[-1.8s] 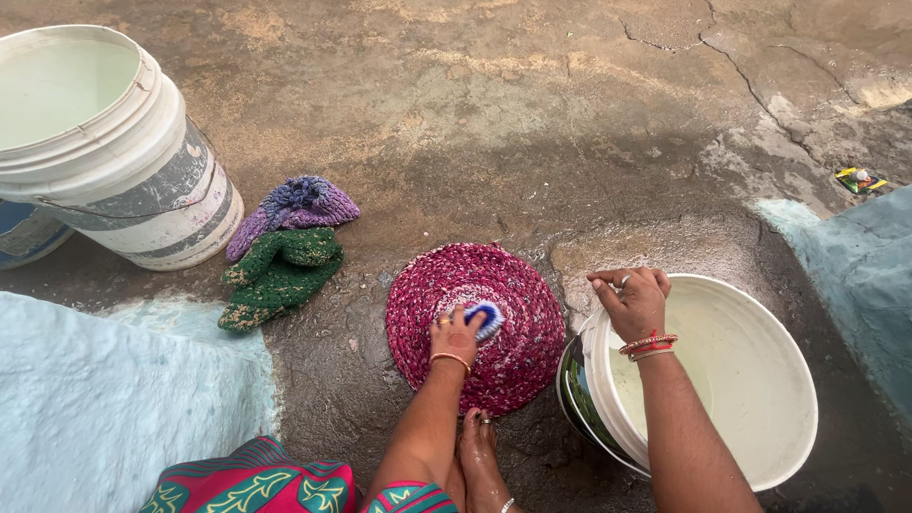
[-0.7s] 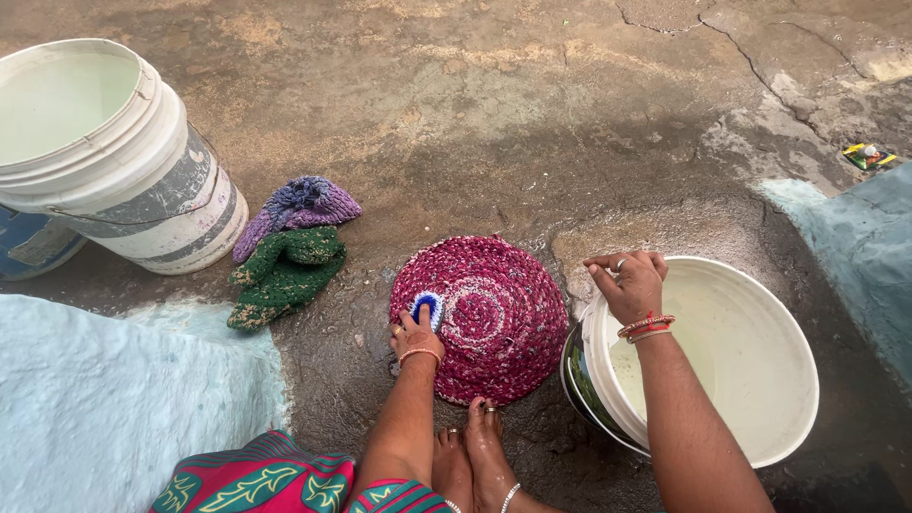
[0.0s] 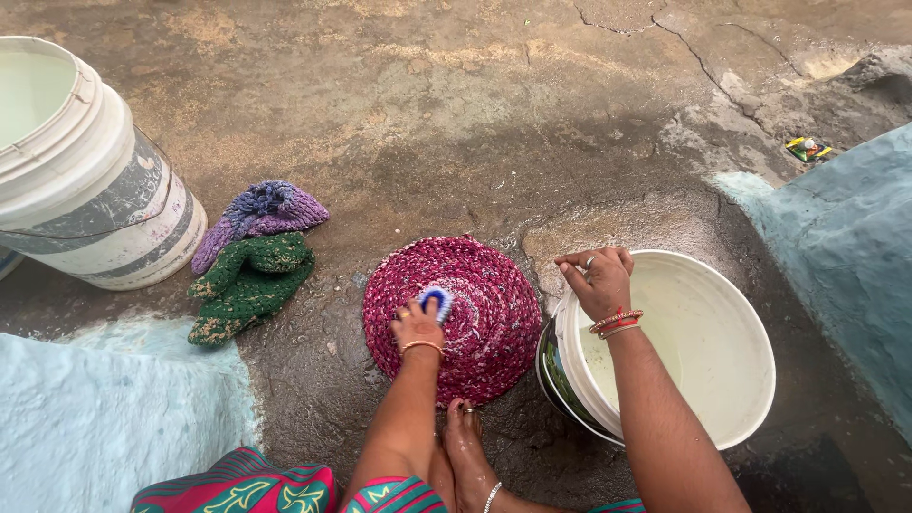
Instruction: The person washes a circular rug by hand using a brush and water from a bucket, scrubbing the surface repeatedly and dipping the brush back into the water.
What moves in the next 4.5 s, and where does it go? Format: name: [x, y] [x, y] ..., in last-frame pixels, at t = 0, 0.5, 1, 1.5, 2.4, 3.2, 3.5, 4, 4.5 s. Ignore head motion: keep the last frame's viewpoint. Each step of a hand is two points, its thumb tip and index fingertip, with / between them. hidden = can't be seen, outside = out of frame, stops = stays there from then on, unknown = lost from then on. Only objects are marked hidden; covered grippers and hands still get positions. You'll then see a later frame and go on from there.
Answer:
blue and white scrub brush: [433, 305] [508, 349] [397, 313] [434, 308] [393, 310] [427, 297] [439, 307] [389, 308] [498, 330]
left hand: [427, 323]/[431, 299] [487, 363]/[508, 338] [394, 328]/[394, 304] [421, 329]/[431, 300] [398, 334]/[391, 301] [425, 322]/[423, 292] [437, 330]/[436, 300] [397, 326]/[386, 298] [480, 346]/[496, 323]

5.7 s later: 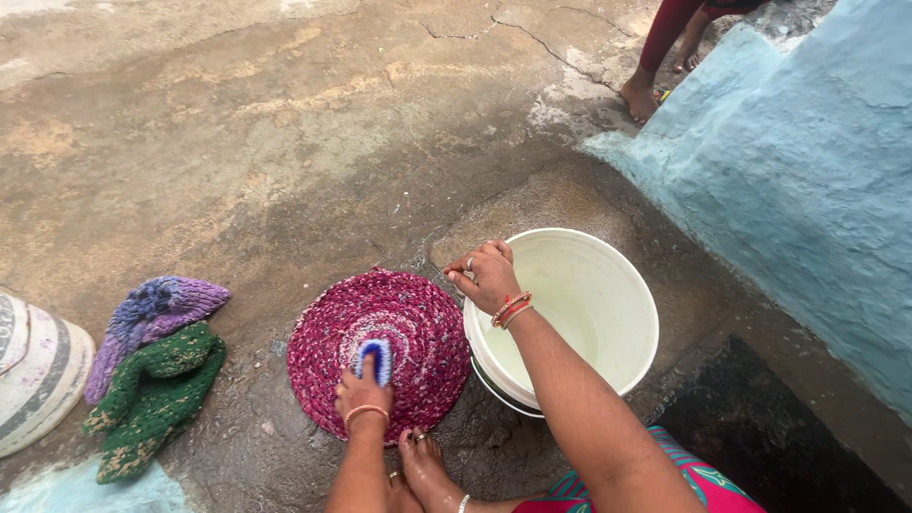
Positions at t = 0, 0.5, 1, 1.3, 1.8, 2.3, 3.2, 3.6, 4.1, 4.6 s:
blue and white scrub brush: [373, 362] [350, 370] [352, 369] [352, 371] [408, 362] [312, 369] [360, 355] [367, 344] [438, 363] [326, 366]
left hand: [388, 388]/[365, 355] [372, 392]/[342, 363] [374, 397]/[343, 364] [375, 398]/[344, 365] [409, 395]/[410, 355] [327, 389]/[308, 354] [370, 384]/[363, 345] [358, 368]/[369, 333] [420, 390]/[439, 359] [332, 393]/[321, 360]

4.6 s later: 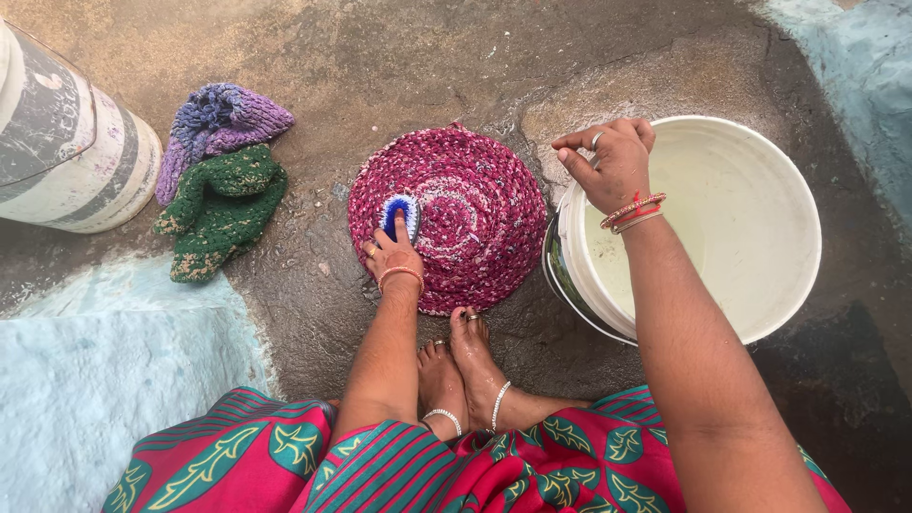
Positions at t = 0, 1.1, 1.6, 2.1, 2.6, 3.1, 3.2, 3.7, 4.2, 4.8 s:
blue and white scrub brush: [399, 219] [454, 268] [456, 247] [462, 228] [425, 199] [516, 239] [503, 226] [484, 225] [396, 212] [430, 209]
left hand: [401, 248]/[395, 212] [465, 318]/[463, 261] [449, 271]/[463, 232] [454, 245]/[463, 211] [417, 226]/[419, 182] [489, 261]/[518, 230] [478, 248]/[505, 218] [460, 251]/[486, 221] [405, 241]/[396, 202] [424, 242]/[428, 201]
right hand: [558, 152]/[557, 145] [702, 137]/[693, 143] [665, 130]/[655, 149] [589, 126]/[588, 112] [554, 151]/[556, 134] stops

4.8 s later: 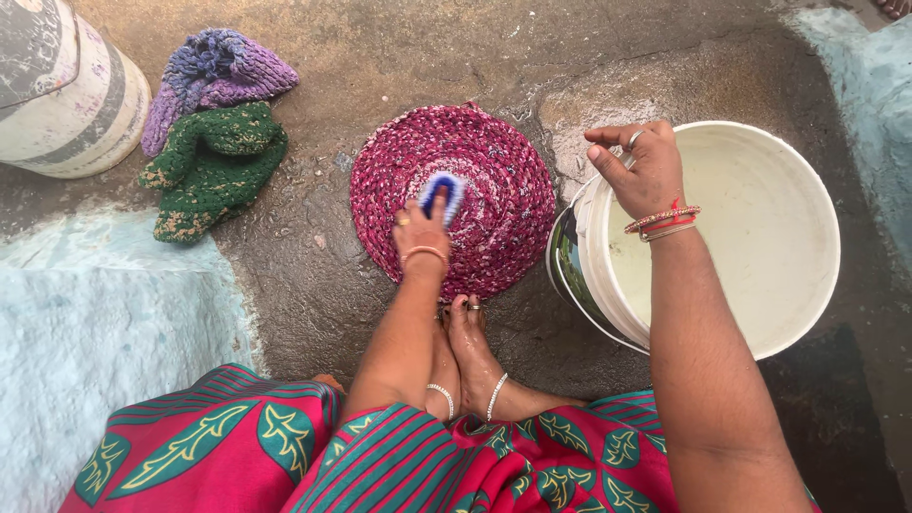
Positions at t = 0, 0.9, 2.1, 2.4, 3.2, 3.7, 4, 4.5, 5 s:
blue and white scrub brush: [440, 200] [399, 203] [488, 222] [392, 203] [462, 210] [494, 224] [472, 195] [471, 216] [374, 206]
left hand: [430, 233]/[439, 191] [403, 227]/[390, 194] [472, 251]/[484, 212] [416, 235]/[381, 195] [440, 222]/[462, 198] [482, 250]/[491, 214] [462, 225]/[467, 190] [471, 253]/[469, 206] [403, 234]/[366, 199]

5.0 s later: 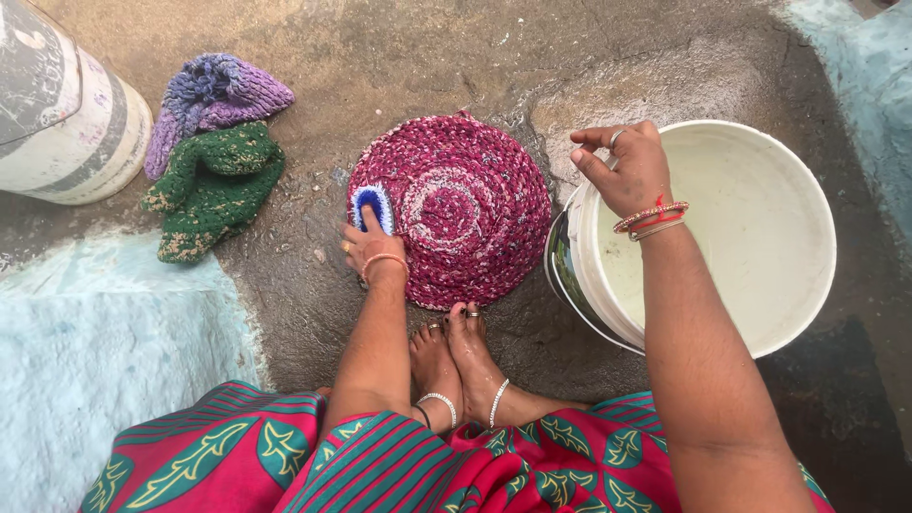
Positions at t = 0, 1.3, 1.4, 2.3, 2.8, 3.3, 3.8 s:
blue and white scrub brush: [370, 211] [446, 204] [460, 201] [383, 205] [297, 276] stops
round magenta braided rug: [449, 211] [449, 211] [449, 211] [449, 211] [448, 208] [441, 194] [391, 217]
left hand: [400, 237]/[362, 205] [453, 238]/[434, 191] [456, 246]/[450, 195] [391, 235]/[367, 202] [456, 260]/[460, 239] [473, 237]/[481, 225] [338, 176]/[373, 169]
right hand: [573, 155]/[575, 136] [603, 196]/[569, 182] [622, 170]/[592, 143] [548, 152]/[554, 130] [549, 155]/[556, 132] [551, 151]/[554, 129] [458, 245]/[462, 214]

